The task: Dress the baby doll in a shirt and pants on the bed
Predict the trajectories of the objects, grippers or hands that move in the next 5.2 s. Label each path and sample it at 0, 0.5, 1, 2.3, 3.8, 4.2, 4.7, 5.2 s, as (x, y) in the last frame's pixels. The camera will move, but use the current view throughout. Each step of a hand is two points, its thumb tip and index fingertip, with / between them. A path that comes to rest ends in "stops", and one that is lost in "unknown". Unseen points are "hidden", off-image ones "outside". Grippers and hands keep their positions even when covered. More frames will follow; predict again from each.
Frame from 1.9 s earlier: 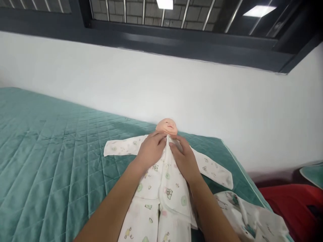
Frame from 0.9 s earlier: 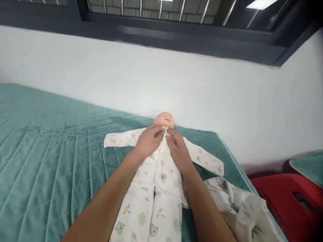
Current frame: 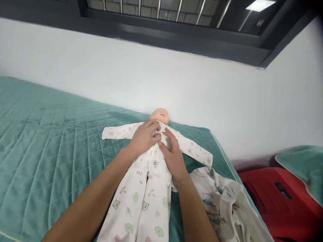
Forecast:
white baby shirt with green bear print: (155, 155) (154, 151) (153, 151) (179, 148) (183, 162) (186, 157) (183, 160) (128, 148)
left hand: (159, 134)/(161, 133) (155, 141)/(157, 145) (155, 147)/(157, 146) (129, 117)/(131, 122) (136, 131)/(139, 125) (129, 126)/(133, 123) (127, 127)/(131, 124) (127, 126)/(129, 125)
right hand: (160, 142)/(163, 132) (161, 145)/(166, 129) (157, 146)/(162, 131) (192, 143)/(191, 137) (175, 135)/(171, 128) (182, 135)/(176, 134) (159, 121)/(152, 117) (132, 132)/(132, 129)

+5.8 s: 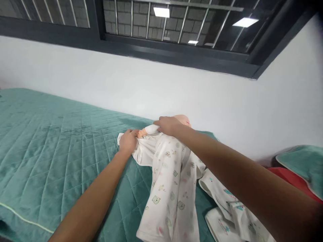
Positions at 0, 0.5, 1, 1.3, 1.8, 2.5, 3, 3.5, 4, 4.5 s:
white baby shirt with green bear print: (145, 151) (143, 153) (140, 151) (192, 165) (194, 161) (192, 158) (194, 155) (196, 157) stops
white baby pants with green bear print: (172, 187) (172, 187) (172, 187) (172, 187) (172, 187) (172, 187) (172, 187) (172, 187) (172, 187) (162, 179)
left hand: (134, 135)/(139, 131) (140, 134)/(142, 128) (134, 134)/(137, 129) (142, 136)/(147, 130) unknown
right hand: (158, 129)/(157, 129) (148, 134)/(147, 131) (181, 131)/(178, 128) (193, 142)/(187, 135) (195, 140)/(192, 141) (200, 143)/(197, 143) (201, 142)/(201, 140) (203, 143)/(203, 140) (189, 138)/(187, 138) (176, 138)/(175, 131)

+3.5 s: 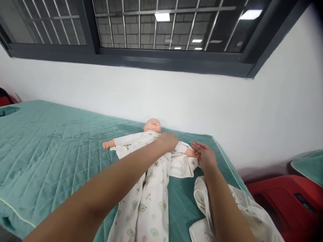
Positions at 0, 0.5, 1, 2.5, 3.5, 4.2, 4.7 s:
white baby pants with green bear print: (145, 196) (145, 196) (142, 185) (141, 195) (145, 192) (144, 197) (142, 193)
left hand: (173, 147)/(175, 143) (140, 137)/(142, 132) (144, 144)/(145, 136) (140, 144)/(142, 148) (138, 156)/(138, 150) (134, 182)/(133, 171) (138, 170)/(136, 165)
right hand: (195, 148)/(195, 144) (180, 143)/(179, 142) (163, 144)/(164, 136) (157, 154)/(164, 161) (159, 172)/(164, 162) (161, 179)/(164, 183) (148, 188)/(156, 186)

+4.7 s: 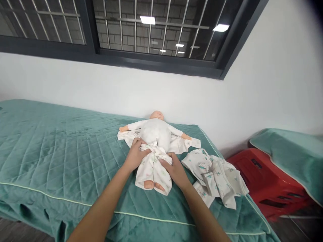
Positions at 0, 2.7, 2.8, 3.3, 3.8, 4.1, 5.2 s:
baby doll: (155, 133) (155, 133) (155, 133) (155, 133) (155, 130) (143, 121) (101, 125)
white baby shirt with green bear print: (178, 144) (178, 144) (178, 144) (178, 144) (178, 144) (178, 144) (155, 139)
white baby pants with green bear print: (153, 168) (164, 175) (137, 162) (122, 180) (122, 180) (122, 180) (125, 181)
left hand: (149, 149)/(147, 146) (134, 95)/(98, 103) (126, 63)/(107, 81) (123, 139)/(125, 142) (149, 128)/(153, 131) (133, 116)/(138, 121) (117, 169)/(113, 166)
right hand: (161, 159)/(165, 158) (251, 127)/(251, 134) (200, 98)/(189, 117) (154, 133)/(152, 127) (154, 114)/(156, 116) (146, 106)/(149, 111) (161, 131)/(163, 133)

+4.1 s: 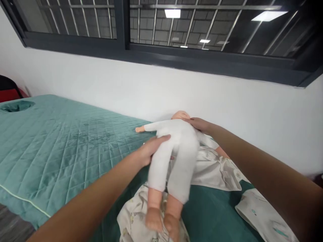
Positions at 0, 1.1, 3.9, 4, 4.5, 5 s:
baby doll: (178, 140) (123, 142) stops
white baby shirt with green bear print: (209, 168) (202, 184) hidden hidden hidden hidden
white baby pants with green bear print: (141, 218) (155, 229) hidden hidden hidden hidden
white baby shirt with teal print: outside outside hidden outside (233, 240) (220, 229)
white baby pants with teal print: (262, 216) (262, 216) hidden (311, 241) (239, 229) (221, 234)
left hand: (171, 136)/(172, 139) (148, 216)/(142, 205) (173, 240)/(181, 224) (185, 219)/(186, 203) (181, 203)/(181, 190) (199, 228)/(189, 194)
right hand: (181, 119)/(182, 124) (199, 154)/(200, 155) unknown

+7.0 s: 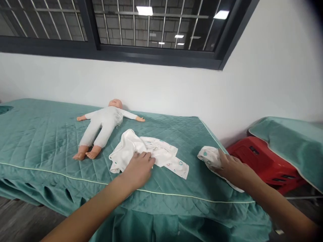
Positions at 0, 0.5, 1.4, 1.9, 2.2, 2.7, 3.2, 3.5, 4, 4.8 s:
white baby shirt with teal print: (144, 151) (137, 141) (157, 151) (181, 174) (177, 136) (163, 156) (160, 158) (158, 148) (160, 134) (160, 136)
white baby pants with teal print: (220, 165) (228, 173) stops
left hand: (149, 170)/(155, 165) (124, 116)/(129, 114) (178, 132)/(186, 122) (154, 109)/(164, 107) (130, 122)/(137, 114) (137, 130)/(133, 130) (150, 139)/(148, 135) (150, 134)/(148, 126) (153, 125)/(149, 118) (150, 126)/(147, 121)
right hand: (211, 165)/(214, 154) (144, 156)/(143, 152) (186, 123)/(180, 105) (200, 118)/(211, 122) (225, 138)/(225, 138) (195, 137)/(190, 134) (165, 143)/(169, 137) (165, 136)/(167, 128) (173, 128)/(172, 119) (171, 129)/(166, 126)

